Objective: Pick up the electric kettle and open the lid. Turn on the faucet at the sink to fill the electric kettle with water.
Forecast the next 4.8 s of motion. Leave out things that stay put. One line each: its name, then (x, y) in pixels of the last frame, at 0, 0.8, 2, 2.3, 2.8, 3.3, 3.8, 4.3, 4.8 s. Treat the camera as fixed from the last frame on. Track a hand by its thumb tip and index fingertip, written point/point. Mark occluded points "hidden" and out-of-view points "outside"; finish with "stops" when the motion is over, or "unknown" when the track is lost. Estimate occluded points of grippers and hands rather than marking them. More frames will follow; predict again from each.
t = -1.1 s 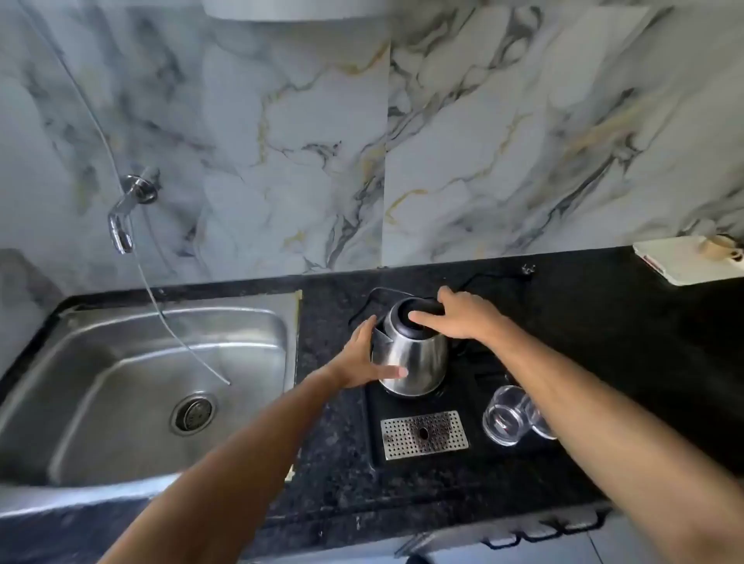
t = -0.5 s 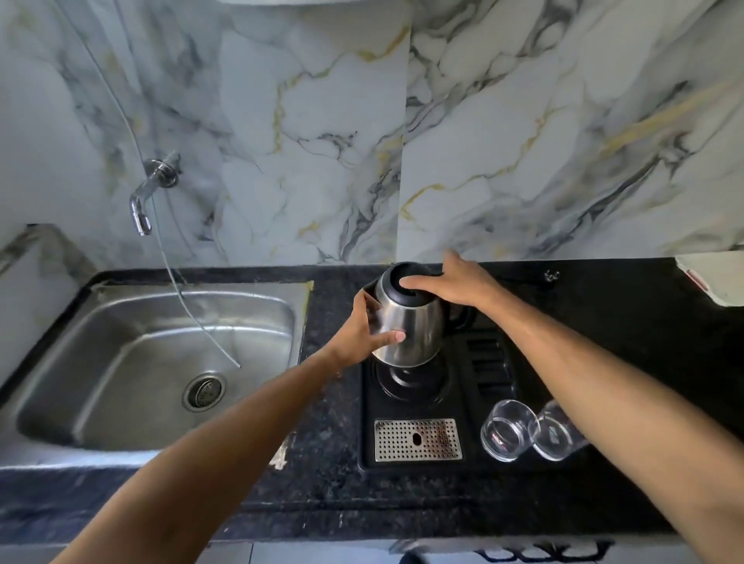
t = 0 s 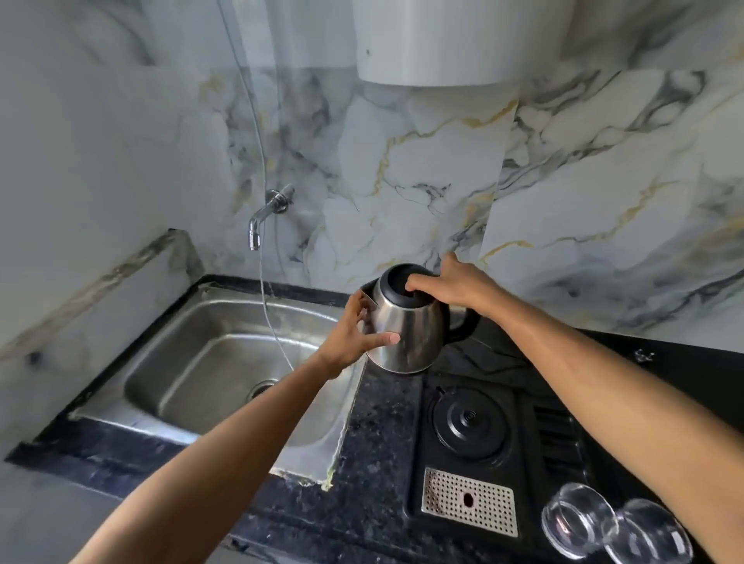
stainless steel electric kettle: (407, 322) (275, 291) (256, 291) (253, 293) (256, 293) (251, 289) stops
left hand: (397, 336)/(377, 295) (265, 298)/(263, 258) (253, 235)/(244, 230) (264, 232)/(248, 236) (258, 238)/(247, 236) (225, 198)/(252, 237) stops
right hand: (402, 280)/(443, 260) (290, 232)/(310, 253) (288, 287)/(287, 279) (280, 290)/(280, 279) (282, 289)/(281, 280) (277, 286)/(276, 275) stops

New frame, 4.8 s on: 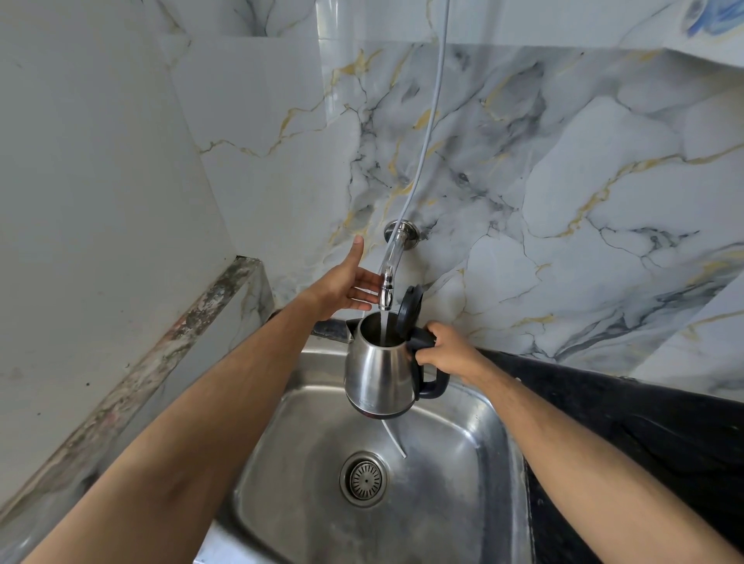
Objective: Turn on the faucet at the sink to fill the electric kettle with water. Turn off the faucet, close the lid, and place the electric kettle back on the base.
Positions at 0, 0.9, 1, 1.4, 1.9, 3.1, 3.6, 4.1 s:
stainless steel electric kettle: (384, 366) (383, 366) (384, 366) (384, 366) (401, 390) (733, 508) outside outside
left hand: (361, 237)/(384, 289) (393, 299)/(381, 288) (394, 299)/(380, 287) (398, 292)/(381, 286) (424, 306)/(372, 272) outside/(725, 442) outside outside
right hand: (419, 362)/(419, 347) (419, 362)/(417, 346) (419, 361)/(417, 346) (419, 360)/(418, 344) (437, 384)/(433, 366) outside outside outside

